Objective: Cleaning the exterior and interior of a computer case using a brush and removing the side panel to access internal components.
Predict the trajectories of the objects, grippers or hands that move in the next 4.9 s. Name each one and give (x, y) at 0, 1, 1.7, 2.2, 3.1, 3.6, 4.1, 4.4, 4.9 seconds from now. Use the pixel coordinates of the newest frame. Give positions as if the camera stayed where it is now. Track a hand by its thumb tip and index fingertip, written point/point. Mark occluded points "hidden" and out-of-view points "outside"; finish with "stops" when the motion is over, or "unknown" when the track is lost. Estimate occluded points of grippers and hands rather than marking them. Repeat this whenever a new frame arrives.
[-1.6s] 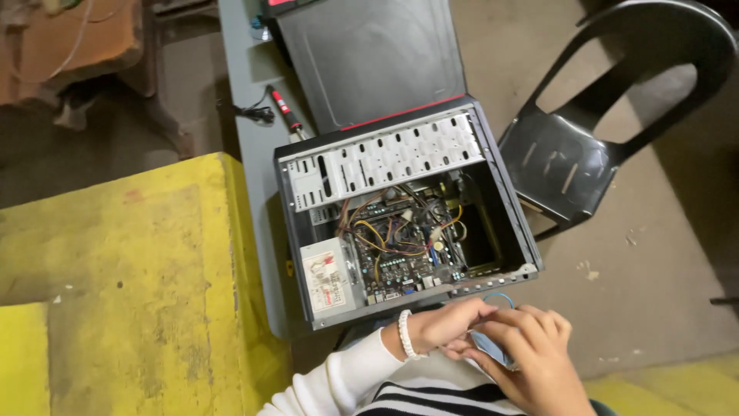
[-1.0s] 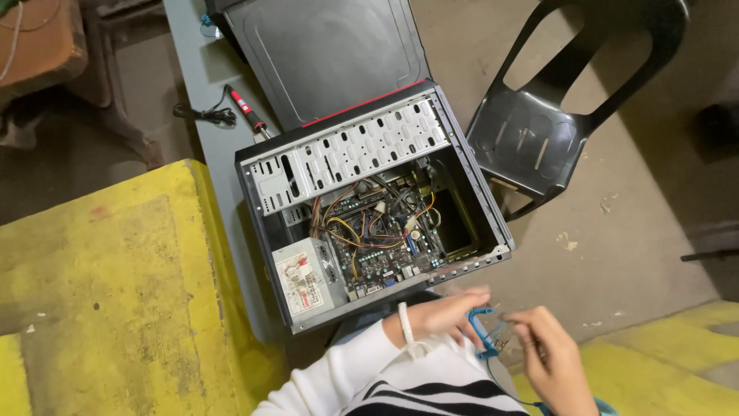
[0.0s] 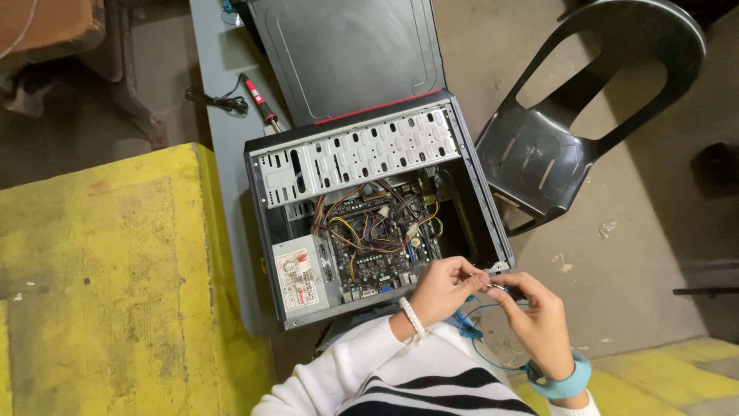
alligator clip with blue grounding cord: (493, 287) (500, 254) (504, 260) (494, 254) stops
left hand: (489, 279)/(484, 279) (404, 272)/(409, 270) (386, 265)/(393, 263) (363, 262)/(371, 258) (217, 290)/(249, 296) (239, 261)/(254, 295) (389, 170)/(396, 160) (306, 202)/(311, 193) (256, 247)/(243, 246)
right hand: (488, 292)/(490, 283) (494, 252)/(501, 246) (489, 252)/(500, 250) (484, 246)/(470, 235) (451, 227)/(464, 266) (521, 185)/(497, 213) (442, 199)/(438, 191) (429, 242)/(427, 235) (425, 243)/(427, 239)

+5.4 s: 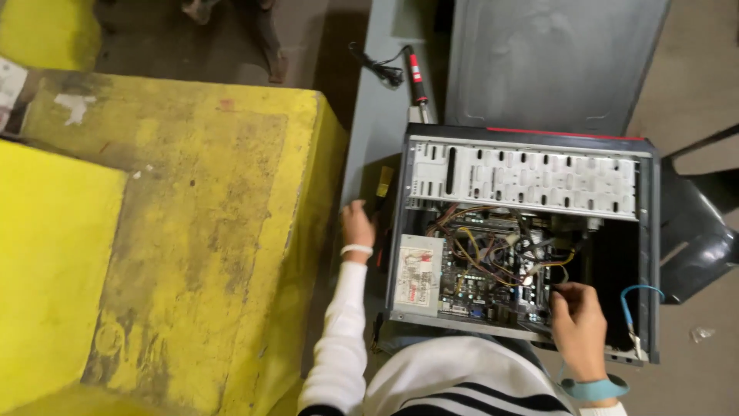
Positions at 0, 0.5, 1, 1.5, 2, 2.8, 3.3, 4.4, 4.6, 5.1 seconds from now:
black SATA data cable: hidden hidden hidden hidden hidden (524, 231) (512, 240) hidden hidden hidden
left hand: (367, 214)/(362, 202) (446, 164)/(446, 155) (564, 231)/(600, 221) (585, 213)/(590, 216) (598, 208)/(593, 215) (513, 225)/(518, 220) (508, 218)/(512, 214) (519, 234)/(514, 232) (519, 236)/(515, 232) (511, 241)/(507, 234)
right hand: (558, 296)/(559, 289) (556, 244)/(584, 234) (565, 238)/(577, 234) (571, 229)/(572, 231) (565, 233)/(565, 240) (547, 261)/(557, 245) (537, 268)/(550, 266) (527, 268)/(536, 246) (523, 270)/(534, 248) (519, 270)/(530, 249)

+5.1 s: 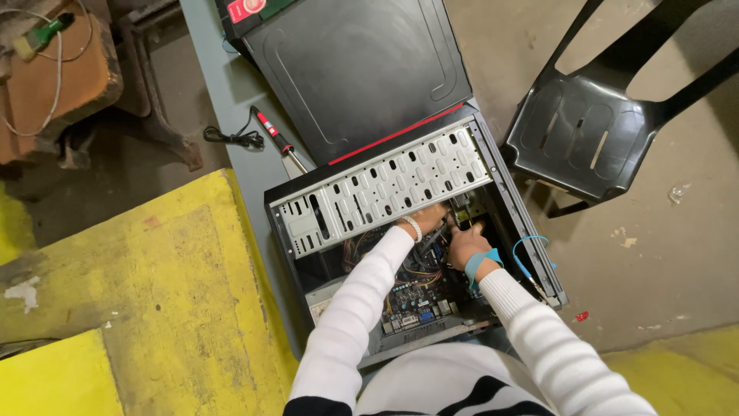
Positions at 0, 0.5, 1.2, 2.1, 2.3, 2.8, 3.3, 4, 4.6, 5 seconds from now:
black SATA data cable: hidden hidden hidden (424, 263) (414, 261) (434, 299) (434, 341) (378, 369) (294, 414) (291, 329)
left hand: (438, 225)/(431, 221) (440, 225)/(433, 221) (448, 224)/(437, 220) (433, 232)/(428, 229) (415, 238)/(410, 237) (435, 296)/(433, 290) (428, 315)/(419, 301) (378, 413)/outside (299, 359)/(311, 381) (207, 371)/(214, 341)
right hand: (452, 251)/(455, 225) (449, 255)/(453, 225) (453, 252)/(453, 225) (449, 252)/(454, 232) (436, 260)/(427, 242) (448, 294)/(433, 270) (453, 296)/(447, 299) (403, 352)/(378, 310) (323, 367)/(288, 353) (301, 345)/(300, 365)

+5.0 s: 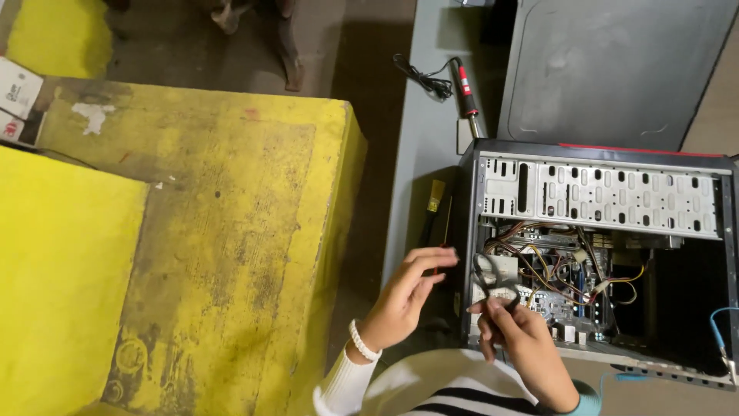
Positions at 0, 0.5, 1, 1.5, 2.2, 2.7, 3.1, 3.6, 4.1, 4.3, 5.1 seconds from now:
black SATA data cable: (494, 284) (478, 291) (428, 153) (432, 152) stops
left hand: (435, 282)/(449, 257) (495, 307)/(481, 281) (434, 161)/(427, 158) (430, 157)/(418, 148) (404, 226)/(406, 226) (472, 223)/(477, 244) (635, 275)/(627, 272) (659, 246)/(714, 225) (653, 228)/(676, 229) (666, 223)/(675, 229) (696, 226)/(684, 227)
right hand: (491, 305)/(475, 323) (470, 311)/(459, 339) (502, 297)/(484, 288) (506, 296)/(489, 291) (534, 310)/(528, 319) outside (721, 326)/(700, 320) (625, 274)/(631, 271) (614, 254)/(635, 252) (625, 250)/(626, 247) (632, 247)/(631, 244)

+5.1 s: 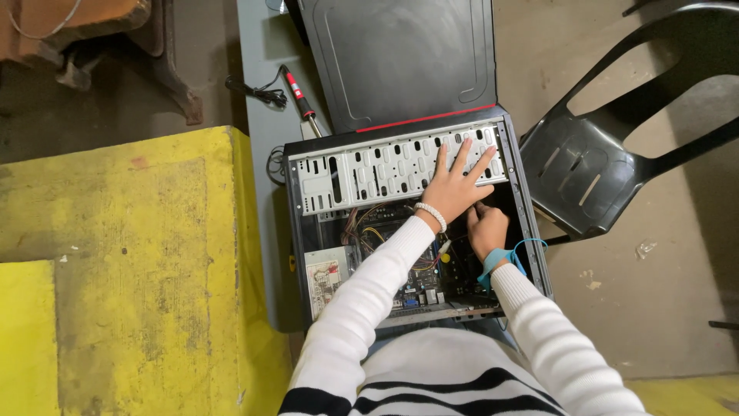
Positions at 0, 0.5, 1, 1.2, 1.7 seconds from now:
left hand: (492, 180)/(480, 184) (491, 180)/(481, 184) (490, 177)/(481, 184) (490, 179)/(482, 185) (476, 185)/(475, 191)
right hand: (470, 208)/(474, 204) (469, 209)/(473, 204) (470, 209)/(473, 204) (471, 210)/(474, 206) (465, 212)/(465, 219)

